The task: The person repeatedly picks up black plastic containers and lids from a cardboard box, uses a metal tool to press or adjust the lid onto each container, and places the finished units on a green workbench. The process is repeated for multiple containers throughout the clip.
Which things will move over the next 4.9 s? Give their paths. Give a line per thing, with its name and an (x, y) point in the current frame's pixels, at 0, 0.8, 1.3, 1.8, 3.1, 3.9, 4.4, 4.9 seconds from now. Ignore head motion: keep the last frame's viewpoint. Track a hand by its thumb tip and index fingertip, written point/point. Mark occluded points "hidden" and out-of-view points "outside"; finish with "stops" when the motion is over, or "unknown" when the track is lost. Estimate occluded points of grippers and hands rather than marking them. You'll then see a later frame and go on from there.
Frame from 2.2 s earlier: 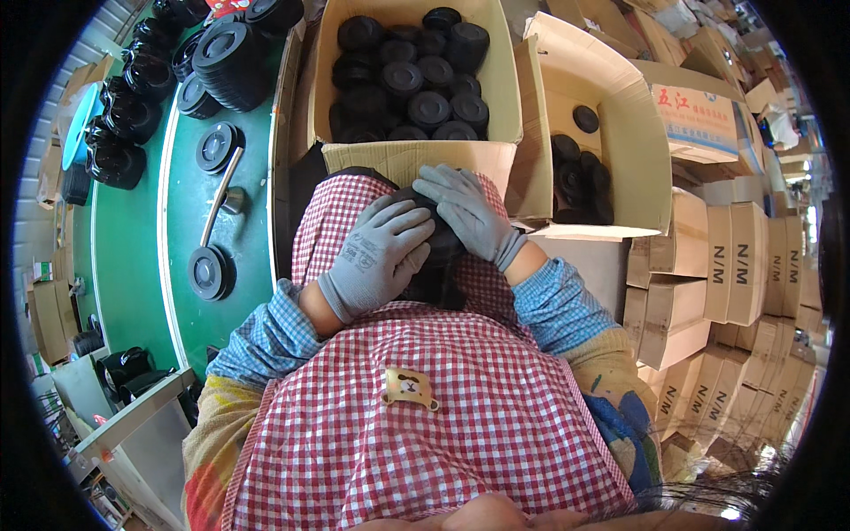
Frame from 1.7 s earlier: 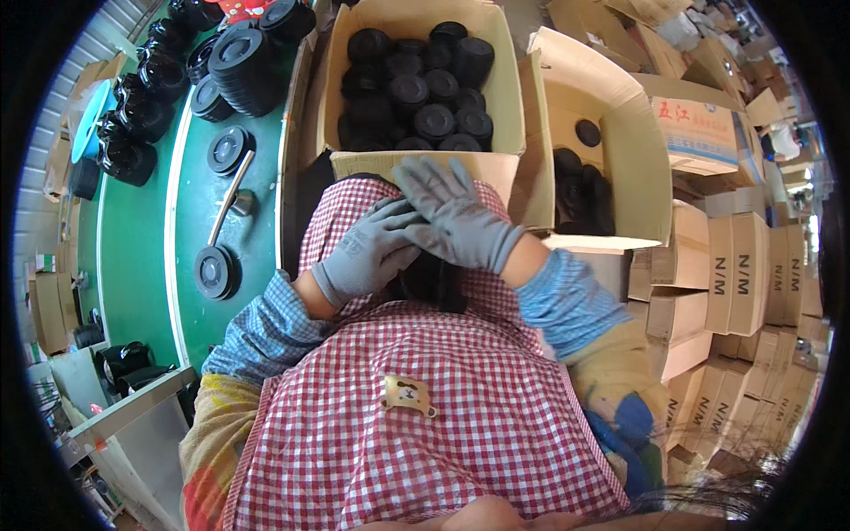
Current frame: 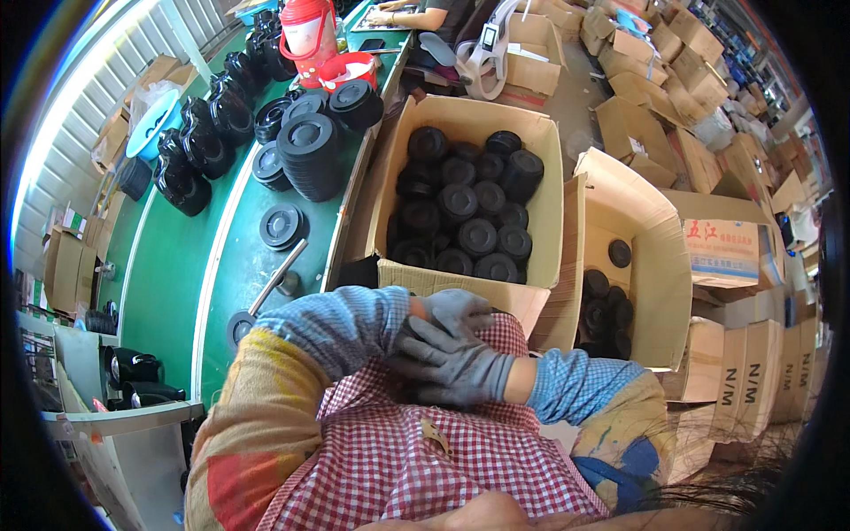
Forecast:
black plastic jug: (414, 385) (442, 393) (442, 393) (442, 393) (442, 393) (442, 393) (432, 371) (310, 306)
round black lid: hidden (447, 356) (447, 356) (447, 356) (447, 356) (447, 356) (439, 327) hidden
metal T-handle tool: (280, 277) (278, 274) (444, 323) (454, 346) (455, 332) (471, 286) (537, 308) (481, 267)
left hand: (479, 339)/(485, 324) (273, 288)/(257, 271) (404, 329)/(403, 308) (420, 333)/(435, 313) (515, 404)/(516, 388) (389, 321)/(406, 288) (446, 412)/(455, 408) (289, 335)/(280, 324)
right hand: (422, 401)/(391, 363) (506, 326)/(514, 287) (476, 331)/(462, 288) (491, 376)/(481, 335) (443, 302)/(425, 327) (492, 289)/(496, 282) (548, 316)/(538, 317) (498, 281)/(493, 274)

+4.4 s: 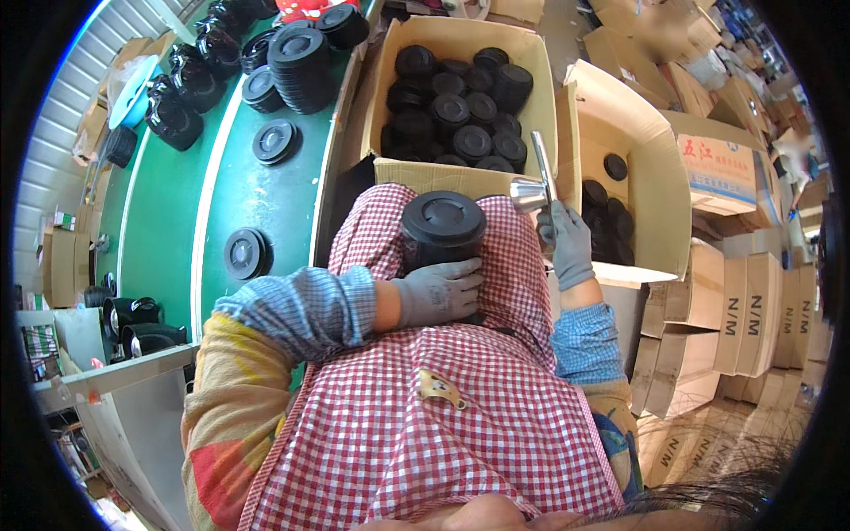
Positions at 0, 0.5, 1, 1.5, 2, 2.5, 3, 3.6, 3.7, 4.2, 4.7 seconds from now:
black plastic jug: (441, 259) (313, 187) (162, 178) (152, 169) (155, 155) stops
metal T-handle tool: (543, 190) (481, 149) (287, 182) (275, 179) stops
black plastic jug: (131, 315) (131, 315) (131, 315) (131, 315) (115, 313) (141, 159) (449, 222) (462, 256) (466, 257) (466, 253) (462, 263)
round black lid: (275, 141) (275, 141) (275, 141) (275, 141) (275, 141) (275, 141) (275, 141) (275, 141) (282, 141) (289, 124) (469, 229)
left hand: (458, 306)/(467, 302) (288, 230)/(279, 220) (167, 199)/(158, 198) (167, 177)/(152, 183) (128, 296)/(120, 306) (153, 193)/(143, 184) (418, 249)/(423, 237) (309, 137)/(301, 126) (288, 144)/(270, 128) (275, 144)/(280, 117) (442, 196)/(466, 209)
right hand: (555, 201)/(544, 205) (501, 166)/(495, 162) (305, 184)/(307, 175) (421, 160)/(416, 157) (468, 171)/(462, 167) (483, 169)/(473, 161) (479, 185)/(469, 165) (475, 265)/(472, 242) (480, 264)/(475, 242) (532, 180)/(527, 154) (493, 229)/(477, 227)

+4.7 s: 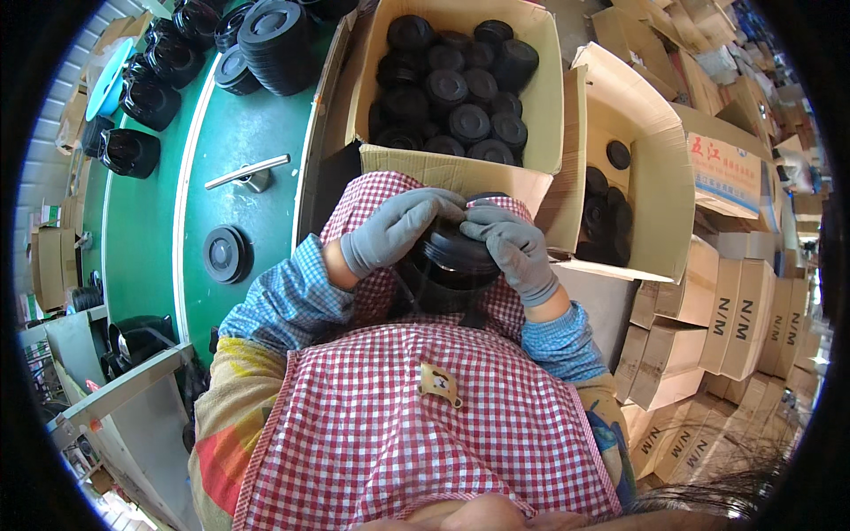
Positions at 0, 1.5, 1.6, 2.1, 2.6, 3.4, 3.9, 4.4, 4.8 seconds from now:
left hand: (432, 208)/(459, 218) (440, 270)/(456, 226) (446, 264)/(460, 226) (444, 255)/(460, 235) (456, 263)/(452, 175) (450, 255)/(445, 175) (475, 191)/(470, 184) (490, 216)/(492, 211) (489, 233)/(502, 230)
right hand: (488, 244)/(469, 237) (462, 285)/(463, 217) (461, 272)/(463, 217) (463, 279)/(463, 233) (472, 259)/(459, 219) (473, 290)/(466, 236) (407, 325)/(372, 246) (443, 296)/(415, 251) (455, 300)/(420, 254)

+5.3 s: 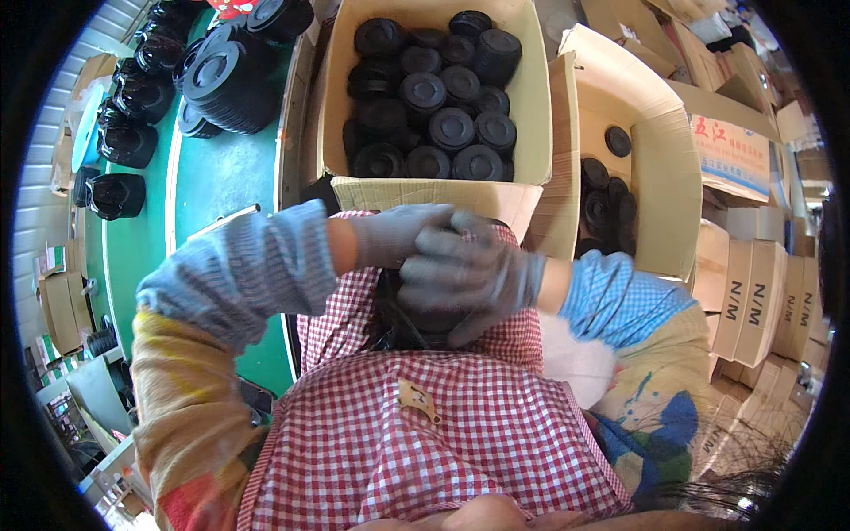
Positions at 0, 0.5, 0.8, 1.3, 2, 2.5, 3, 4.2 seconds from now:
black plastic jug: (422, 323) (426, 319) (425, 329) (424, 343) (133, 255) (120, 226) (113, 231) (113, 231)
round black lid: (436, 285) (435, 285) (432, 292) (429, 302) hidden hidden hidden hidden
black plastic jug: (154, 372) (154, 372) (154, 372) (154, 372) (154, 372) (154, 372) (149, 358) (420, 301)
left hand: (471, 267)/(467, 257) (463, 274)/(484, 258) (471, 271)/(466, 258) (370, 270)/(391, 251) (149, 289)/(146, 272) (128, 222)/(127, 228) (159, 346)/(139, 349) (387, 238)/(416, 228)
right hand: (434, 331)/(393, 303) (441, 342)/(394, 307) (402, 355)/(361, 322) (442, 289)/(429, 254) (396, 218)/(387, 181) (492, 220)/(488, 200) (446, 210)/(439, 191) (473, 272)/(462, 226)

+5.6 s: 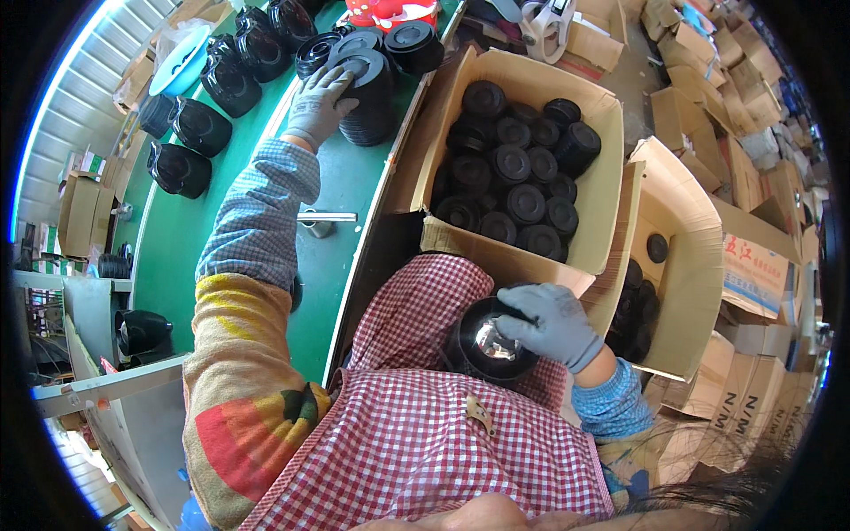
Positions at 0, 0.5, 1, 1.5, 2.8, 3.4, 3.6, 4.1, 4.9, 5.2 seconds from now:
black plastic jug: (491, 342) (506, 339) (490, 346) (486, 350) (483, 350) (474, 347) (478, 350) (473, 352) (484, 346) (482, 351)
round black lid: (356, 70) (514, 259) (506, 313) (499, 318) (495, 311) (490, 312) (495, 315) (491, 316) (499, 309) (502, 312)
left hand: (352, 100)/(348, 71) (462, 263)/(485, 225) (487, 284)/(507, 288) (488, 302)/(505, 301) (491, 314)/(497, 245) (488, 289)/(490, 244) (510, 283)/(510, 270) (520, 303)/(532, 297) (488, 289)/(502, 258) (465, 339)/(497, 298)
right hand: (501, 328)/(505, 301) (589, 264)/(551, 231) (531, 314)/(515, 303) (525, 317)/(511, 311) (516, 342)/(512, 290) (491, 374)/(490, 314) (504, 352)/(498, 280) (489, 365)/(462, 317) (507, 364)/(523, 291) (480, 358)/(504, 309)

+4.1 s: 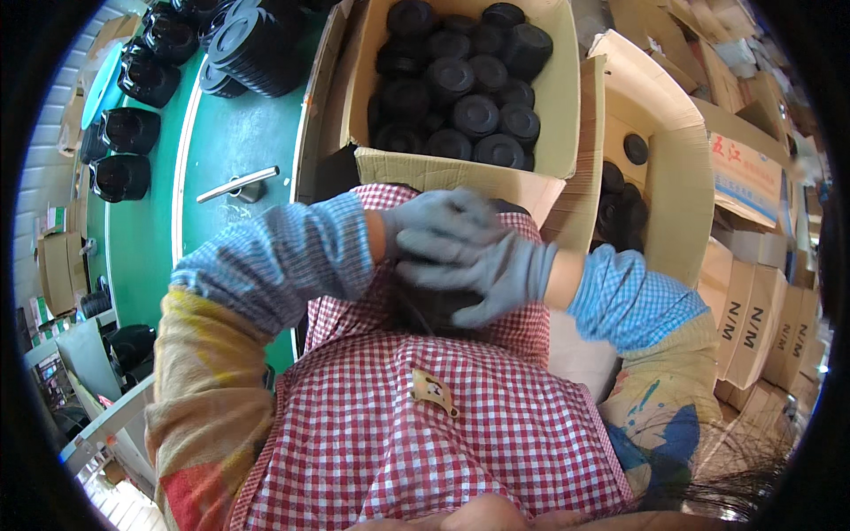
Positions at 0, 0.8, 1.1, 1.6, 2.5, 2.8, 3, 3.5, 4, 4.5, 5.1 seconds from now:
metal T-handle tool: (240, 185) (240, 185) (240, 185) (240, 185) (240, 185) (240, 185) (248, 177) (408, 295) (456, 316) (463, 301) (453, 288)
black plastic jug: (438, 308) (445, 303) (448, 308) (449, 290) (429, 311) (426, 302) (445, 312) stops
round black lid: (449, 265) (453, 257) (461, 260) (460, 237) (447, 282) (443, 284) (450, 293) stops
left hand: (480, 245)/(495, 236) (432, 236)/(447, 195) (421, 296)/(449, 244) (422, 249)/(424, 199) (460, 257)/(475, 249) (432, 189)/(431, 183) (247, 176)/(241, 147) (373, 271)/(376, 240) (431, 313)/(437, 279) (441, 324)/(437, 290) (433, 247)/(424, 245)
right hand: (453, 324)/(408, 274) (466, 326)/(472, 233) (441, 317)/(459, 257) (468, 314)/(513, 219) (434, 349)/(395, 311) (436, 342)/(413, 277) (516, 302)/(524, 221) (459, 287)/(441, 215) (488, 292)/(460, 255) (487, 281)/(453, 255) (467, 327)/(431, 252)

